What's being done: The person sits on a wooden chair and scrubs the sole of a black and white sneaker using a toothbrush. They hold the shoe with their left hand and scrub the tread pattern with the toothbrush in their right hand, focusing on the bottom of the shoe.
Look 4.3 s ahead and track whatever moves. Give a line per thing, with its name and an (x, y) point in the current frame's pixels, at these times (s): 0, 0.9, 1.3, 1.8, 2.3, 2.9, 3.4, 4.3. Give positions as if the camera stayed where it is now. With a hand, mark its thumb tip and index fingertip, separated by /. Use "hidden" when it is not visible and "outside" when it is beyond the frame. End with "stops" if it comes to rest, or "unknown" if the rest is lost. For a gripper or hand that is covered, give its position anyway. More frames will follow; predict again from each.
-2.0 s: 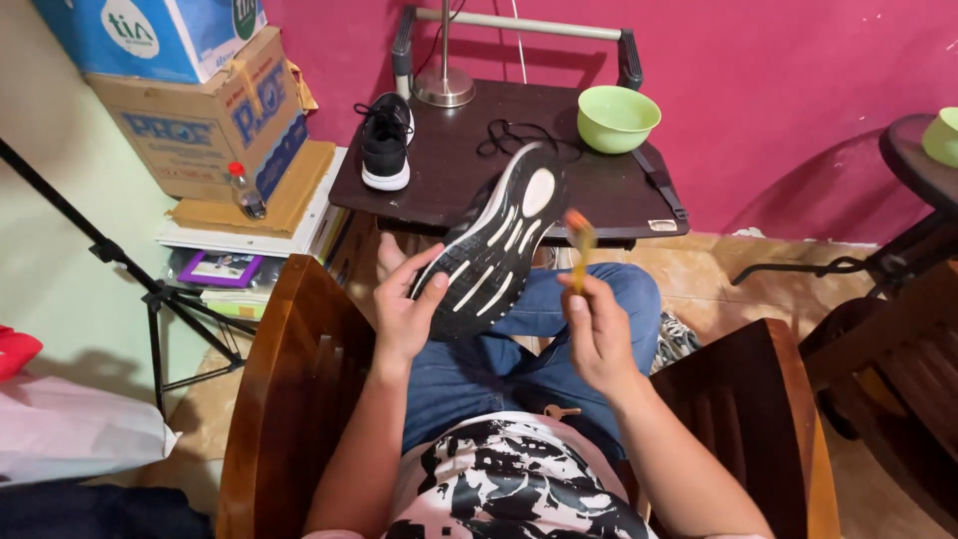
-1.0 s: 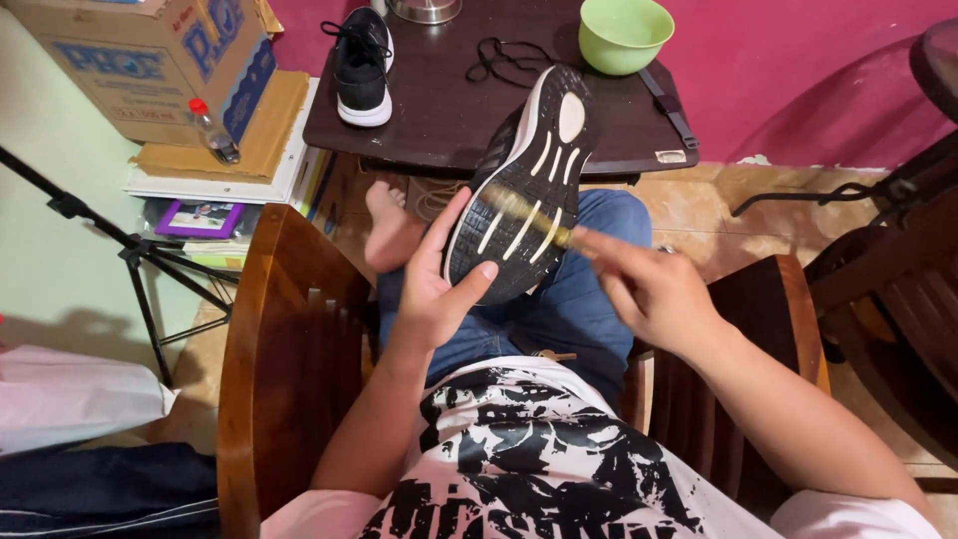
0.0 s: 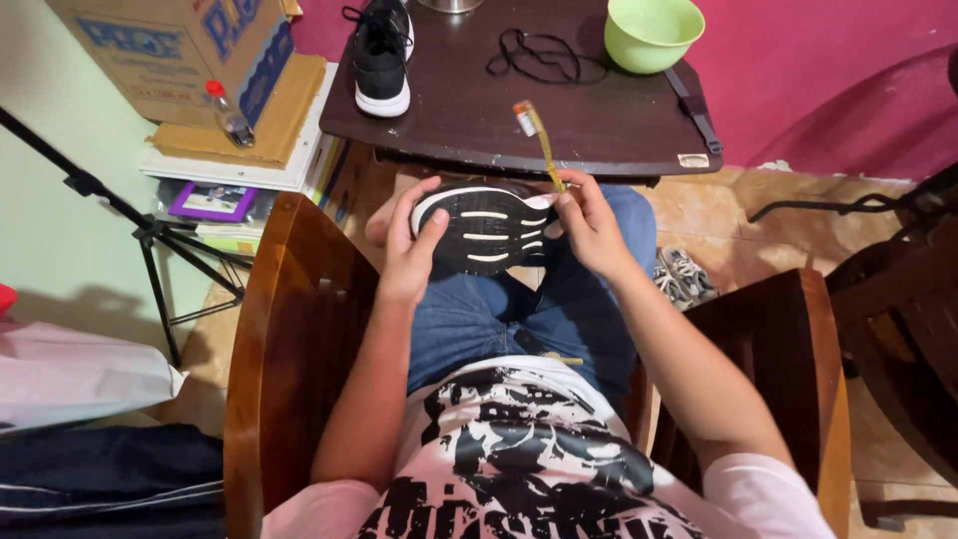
black and white sneaker: (485, 229) (492, 227) (479, 239) (470, 248) (472, 244) (466, 247) (478, 248) (484, 248)
yellow toothbrush: (545, 148) (604, 206) (570, 233) (514, 261) (528, 230) (516, 205) (517, 209) (511, 224)
left hand: (444, 211)/(435, 180) (403, 208)/(411, 201) (382, 202)/(396, 193) (431, 238)/(423, 209) (437, 231)/(436, 204) (428, 231)/(430, 199) (443, 234)/(443, 201) (451, 236)/(449, 203)
right hand: (563, 198)/(551, 174) (550, 276)/(596, 219) (513, 293)/(563, 256) (475, 326)/(512, 294) (542, 257)/(533, 254) (546, 231)/(537, 214) (551, 239)/(541, 224) (543, 243)/(533, 231)

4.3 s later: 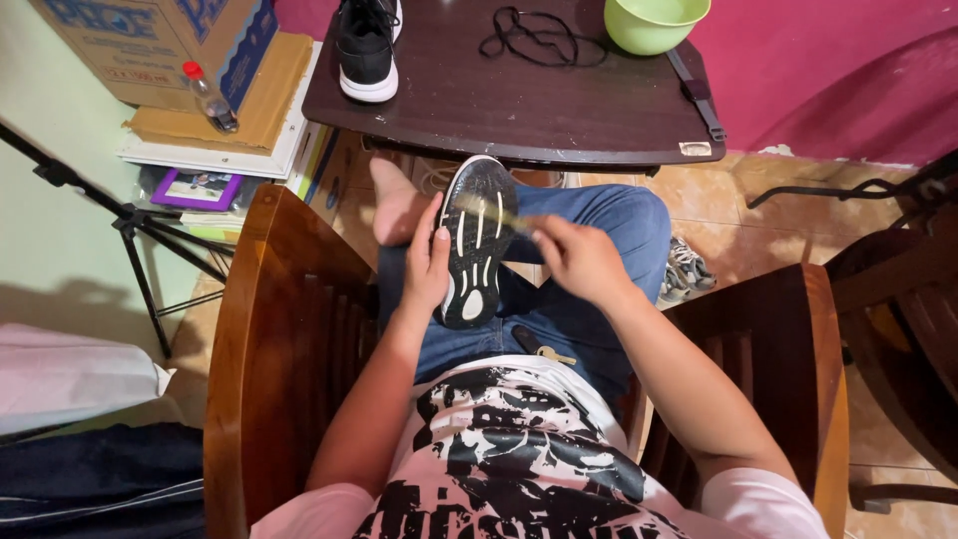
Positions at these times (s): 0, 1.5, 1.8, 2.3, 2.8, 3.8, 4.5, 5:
yellow toothbrush: (504, 219) (502, 212) (497, 204) (511, 193) (512, 206) (520, 170) (524, 201) (512, 182)
left hand: (441, 231)/(439, 196) (442, 232)/(440, 196) (442, 234)/(438, 198) (444, 235)/(439, 198) (426, 227)/(425, 194) (420, 224)/(420, 192) stops
right hand: (539, 240)/(528, 226) (529, 244)/(518, 225) (524, 240)/(515, 222) (536, 232)/(528, 215) (547, 234)/(535, 220) (551, 178)/(542, 167) (552, 210)/(543, 202) (535, 198)/(527, 187)

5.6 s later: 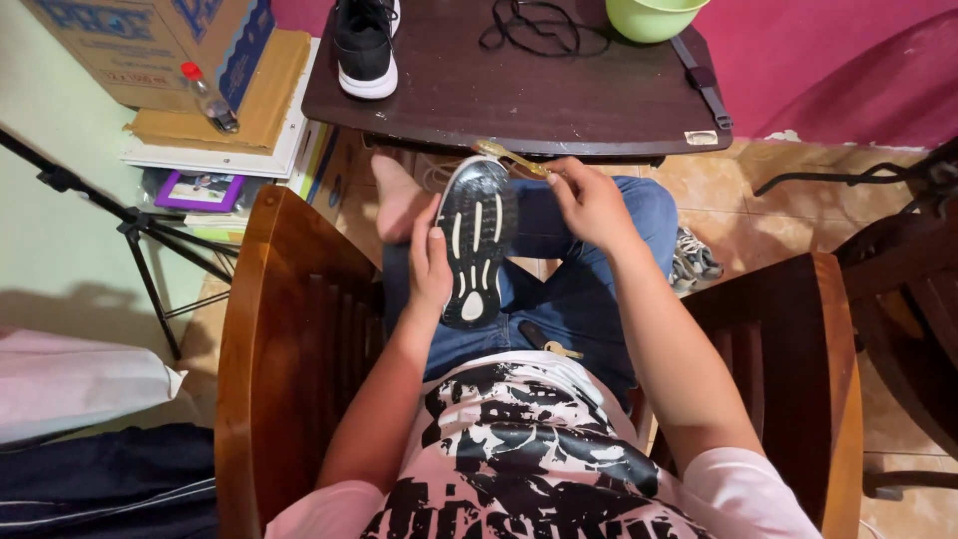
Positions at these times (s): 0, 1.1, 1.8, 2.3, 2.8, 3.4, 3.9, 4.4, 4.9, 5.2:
yellow toothbrush: (521, 160) (522, 192) (523, 195) (516, 204) (512, 214) (536, 204) (545, 210) (525, 192) (517, 197) (524, 215)
right hand: (550, 181)/(544, 169) (557, 208)/(551, 196) (560, 207)/(555, 196) (556, 214)/(552, 206) (548, 218)/(546, 210) (569, 211)/(565, 202) (584, 217)/(579, 205) (557, 201)/(551, 192) (542, 218)/(534, 207) (544, 242)/(538, 232)

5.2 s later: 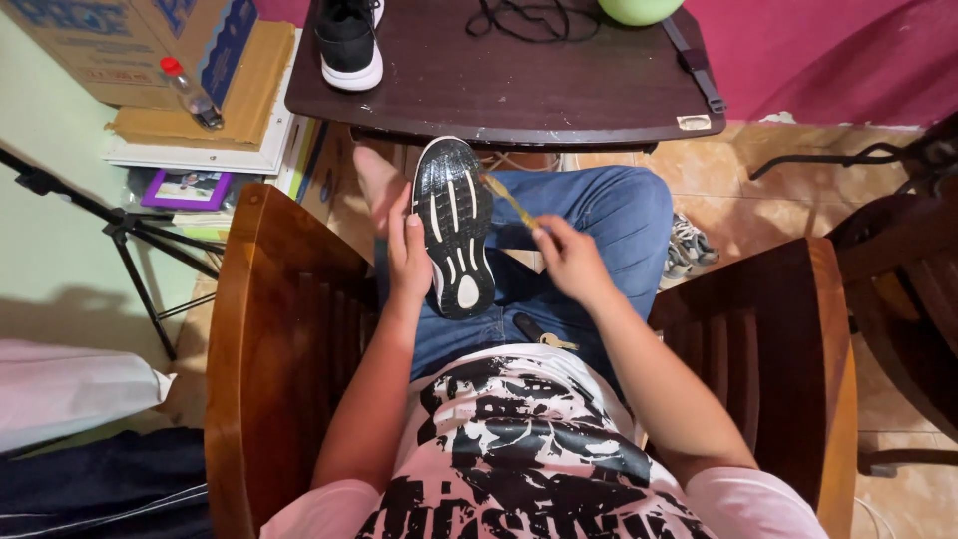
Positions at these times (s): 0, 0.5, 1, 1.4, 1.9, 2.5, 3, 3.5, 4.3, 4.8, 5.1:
yellow toothbrush: (515, 207) (509, 214) (493, 215) (471, 179) (473, 186) (472, 181) (468, 204) (468, 237) (465, 193) (467, 175) (484, 255)
left hand: (412, 216)/(408, 185) (414, 219)/(410, 187) (404, 217)/(396, 186) (406, 218)/(390, 189) (410, 223)/(395, 192) (425, 225)/(407, 195) (422, 223)/(402, 193) (425, 225)/(405, 195) (436, 222)/(413, 193) (434, 222)/(413, 190) (416, 221)/(399, 192)
right hand: (536, 234)/(530, 223) (520, 250)/(514, 241) (503, 250)/(502, 247) (489, 215)/(491, 212) (492, 224)/(496, 220) (489, 218)/(494, 217) (481, 237)/(492, 240) (484, 269)/(491, 269) (482, 230)/(487, 231) (482, 214)/(484, 213) (500, 289)/(502, 287)

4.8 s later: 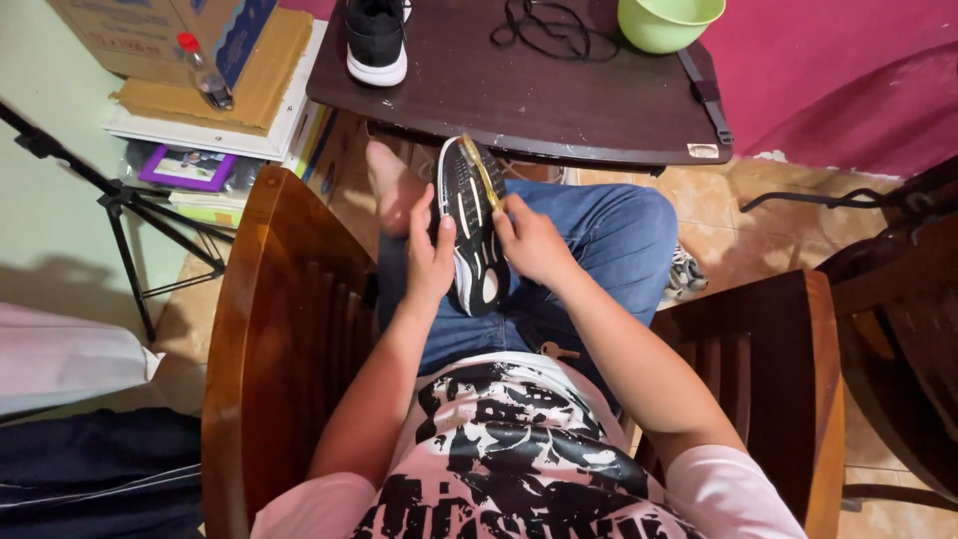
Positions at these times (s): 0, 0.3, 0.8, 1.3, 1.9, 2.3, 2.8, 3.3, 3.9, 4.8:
black and white sneaker: (472, 226) (458, 225) (459, 226) (458, 225) (463, 230) (448, 222) (439, 222) (436, 222) (453, 223) (461, 224)
yellow toothbrush: (484, 175) (492, 256) (495, 259) (492, 232) (506, 215) (468, 159) (475, 225) (469, 247) (459, 222) (455, 247)
left hand: (448, 217)/(430, 185) (430, 215)/(415, 185) (426, 216)/(412, 185) (425, 216)/(411, 187) (430, 216)/(415, 185) (414, 208)/(402, 175) (393, 213)/(381, 181) (394, 214)/(384, 182) (413, 219)/(404, 186) (424, 226)/(418, 191)
right hand: (495, 214)/(496, 215) (504, 290)/(506, 289) (504, 294)/(501, 299) (498, 268)/(498, 266) (512, 253)/(508, 257) (478, 203)/(478, 209) (486, 264)/(484, 270) (476, 279)/(478, 286) (470, 258)/(471, 261) (470, 283)/(473, 280)

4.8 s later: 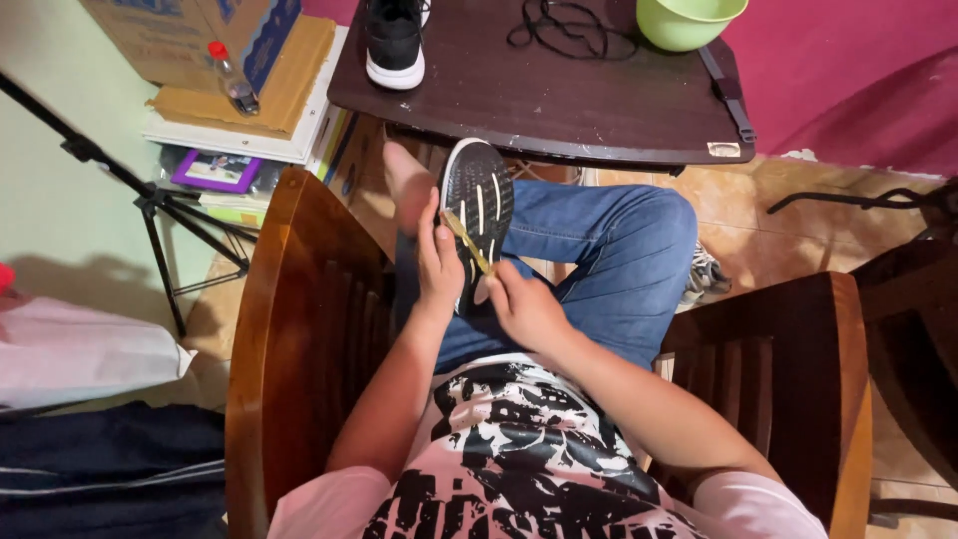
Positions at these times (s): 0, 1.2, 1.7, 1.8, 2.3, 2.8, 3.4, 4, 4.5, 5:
yellow toothbrush: (470, 247) (463, 217) (502, 187) (495, 177) (517, 186) (501, 213) (505, 215) (500, 217) (519, 204) (490, 224)
right hand: (485, 282)/(487, 280) (484, 251)/(483, 247) (509, 224)/(506, 219) (504, 219)/(502, 216) (524, 224)/(518, 221) (508, 253)/(503, 251) (512, 253)/(507, 254) (506, 257)/(505, 257) (521, 242)/(516, 241) (501, 260)/(499, 262)

